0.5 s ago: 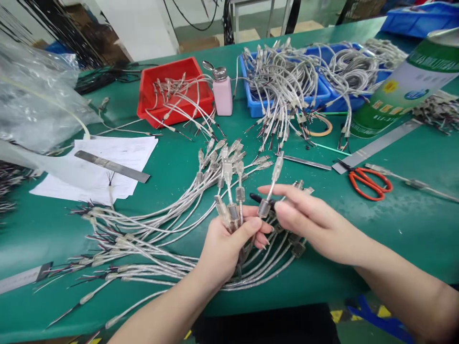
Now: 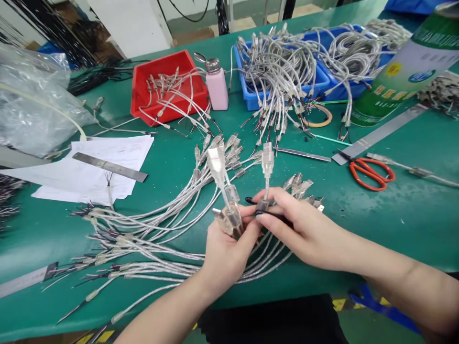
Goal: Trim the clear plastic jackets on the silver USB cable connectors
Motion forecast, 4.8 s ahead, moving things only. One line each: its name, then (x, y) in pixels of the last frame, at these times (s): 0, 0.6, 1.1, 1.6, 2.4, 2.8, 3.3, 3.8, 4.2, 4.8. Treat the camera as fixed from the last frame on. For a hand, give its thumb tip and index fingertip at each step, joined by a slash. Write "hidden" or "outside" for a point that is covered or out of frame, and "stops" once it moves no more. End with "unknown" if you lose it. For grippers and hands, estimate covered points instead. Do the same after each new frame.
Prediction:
black-handled cutters: (263, 207) (278, 184) (263, 200) (278, 185) (284, 185) (285, 185) (287, 185) (271, 199) (259, 210) (266, 193)
short looped silver USB cable: (232, 215) (237, 213) (233, 213) (240, 215) (232, 212) (254, 225) (249, 222) (239, 218) (237, 222) (243, 224)
silver USB cable: (263, 205) (267, 206) (263, 208) (269, 205) (274, 203) hidden hidden hidden hidden hidden
silver USB cable: (232, 194) (248, 192) (238, 192) (253, 194) (241, 190) (270, 207) (274, 210) (266, 207) (263, 210) (269, 211)
left hand: (261, 220)/(260, 212) (264, 219)/(265, 212) (264, 220)/(261, 213) (269, 227)/(268, 211) (253, 210)/(259, 209) (276, 233)/(283, 239) (275, 230)/(273, 227) (268, 228)/(262, 209) (264, 226)/(258, 214) (267, 227)/(263, 216)
right hand: (263, 214)/(254, 203) (273, 183)/(266, 191) (265, 209)/(263, 213) (271, 187)/(274, 196) (274, 191)/(283, 201) unknown

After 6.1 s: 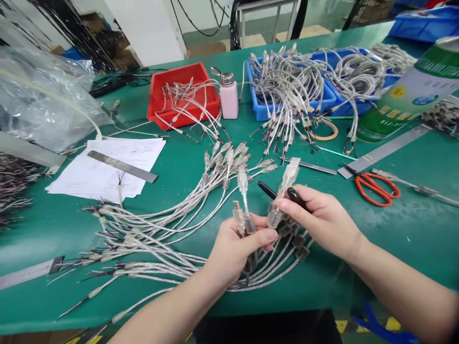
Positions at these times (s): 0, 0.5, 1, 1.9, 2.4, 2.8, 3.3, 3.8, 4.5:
black-handled cutters: (285, 196) (261, 214) (270, 202) (276, 207) (297, 191) (294, 192) (294, 194) (282, 186) (282, 186)
slim silver utility knife: (312, 167) (312, 167) (312, 167) (312, 167) (312, 167) (312, 167) (312, 167) (303, 164) (302, 213)
short looped silver USB cable: (248, 224) (240, 223) (246, 222) (247, 221) (253, 223) (251, 224) (243, 217) (241, 218) (234, 214)
silver USB cable: (275, 216) (264, 215) (269, 213) (271, 212) (278, 216) (278, 216) (264, 204) (259, 205) (250, 195)
left hand: (277, 231)/(271, 226) (269, 227)/(263, 222) (271, 226)/(265, 218) (272, 226)/(267, 220) (278, 234)/(277, 222) (280, 242)/(272, 221) (266, 223)/(261, 214) (262, 227)/(263, 216) (255, 215)/(253, 205)
right hand: (278, 202)/(275, 206) (268, 227)/(256, 203) (274, 210)/(265, 213) (276, 212)/(272, 218) (283, 195)/(282, 204) (286, 195)/(277, 201) (290, 182)/(284, 186) (302, 164)/(304, 164) (292, 209)/(279, 196)

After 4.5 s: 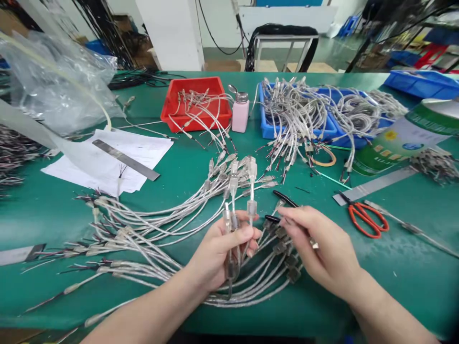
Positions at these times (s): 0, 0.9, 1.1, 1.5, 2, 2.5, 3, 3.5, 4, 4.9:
slim silver utility knife: (301, 232) (266, 227) (266, 226) (267, 225) (265, 228) (265, 224) (285, 221) (281, 220) (266, 230) (267, 225)
right hand: (291, 227)/(280, 213) (271, 234)/(263, 217) (270, 233)/(264, 217) (270, 232)/(265, 217) (270, 233)/(263, 214) (271, 230)/(266, 214) (277, 229)/(272, 216) (279, 228)/(269, 218) (269, 237)/(262, 223) (270, 231)/(267, 221)

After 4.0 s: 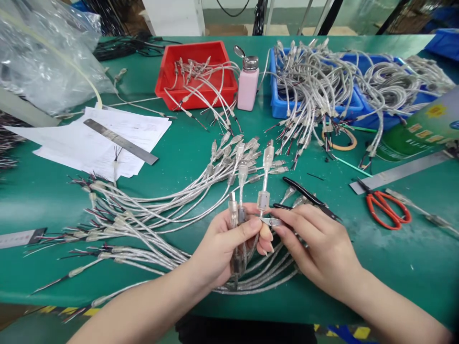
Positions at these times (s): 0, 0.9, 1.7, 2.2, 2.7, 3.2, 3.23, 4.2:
slim silver utility knife: (277, 223) (278, 217) (278, 216) (326, 214) hidden hidden hidden (283, 220)
short looped silver USB cable: (240, 217) (241, 216) (241, 216) (255, 226) (270, 238) (240, 232) (243, 233) (275, 199)
silver USB cable: (263, 201) (264, 200) (263, 201) (287, 217) (294, 219) (316, 224) (318, 224) (296, 201)
left hand: (261, 219)/(262, 213) (265, 219)/(260, 211) (265, 220)/(260, 213) (282, 236)/(279, 219) (296, 252)/(293, 259) (276, 229)/(278, 231) (284, 231)/(283, 231) (282, 219)/(269, 204)
right hand: (279, 229)/(271, 214) (280, 223)/(277, 211) (282, 220)/(278, 205) (305, 210)/(298, 208) (299, 220)/(290, 229) (341, 192)/(319, 209) (343, 192)/(321, 208) (288, 228)/(277, 212)

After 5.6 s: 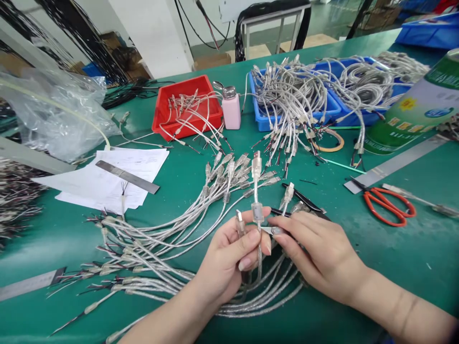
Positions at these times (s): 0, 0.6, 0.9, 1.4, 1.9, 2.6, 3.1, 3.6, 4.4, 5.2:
black-handled cutters: (302, 202) (302, 202) (302, 202) (302, 202) (302, 202) (302, 202) (302, 202) (302, 202) (302, 202) (294, 207)
slim silver utility knife: (277, 231) (280, 226) (293, 221) (292, 224) (302, 188) (279, 229) (276, 233) (278, 229) (279, 230) (314, 193)
short looped silver USB cable: (257, 213) (262, 216) (261, 217) (265, 220) (270, 221) (263, 220) (263, 220) (265, 220) stops
left hand: (260, 230)/(269, 212) (264, 231)/(274, 215) (264, 235)/(273, 216) (266, 236)/(276, 218) (272, 241)/(264, 233) (266, 235)/(270, 218) (266, 236)/(270, 220) (268, 237)/(271, 220) (269, 237)/(271, 220) (271, 239)/(263, 237)
right hand: (279, 237)/(269, 224) (278, 231)/(276, 221) (289, 228)/(283, 215) (287, 226)/(284, 217) (302, 193)/(304, 181) (289, 234)/(273, 221) (282, 239)/(268, 219) (285, 234)/(274, 220) (284, 234)/(276, 221) (284, 218)/(284, 211)

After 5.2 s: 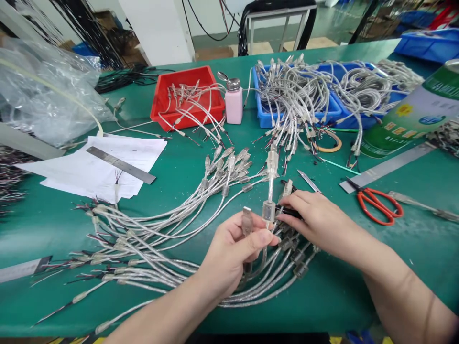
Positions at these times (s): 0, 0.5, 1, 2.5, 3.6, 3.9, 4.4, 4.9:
black-handled cutters: (293, 203) (298, 194) (347, 170) (311, 205) (283, 213) (271, 222) (271, 216) (297, 206)
short looped silver USB cable: (268, 212) (261, 205) (258, 208) (240, 248) (256, 242) (255, 236) (263, 238) (260, 233)
silver USB cable: (281, 210) (295, 206) (310, 195) (321, 217) (289, 235) (282, 230) (284, 229) (292, 229)
left hand: (272, 230)/(263, 229) (265, 222)/(258, 221) (267, 218)/(265, 221) (257, 252)/(242, 260) (279, 238)/(274, 241) (275, 236)/(269, 243) (276, 239)/(274, 240) (286, 240)/(285, 230)
right hand: (282, 212)/(282, 207) (301, 207)/(288, 187) (345, 180)/(369, 134) (302, 212)/(291, 214) (287, 225)/(274, 223) (279, 231)/(269, 223) (281, 222)/(273, 224) (294, 207)/(286, 211)

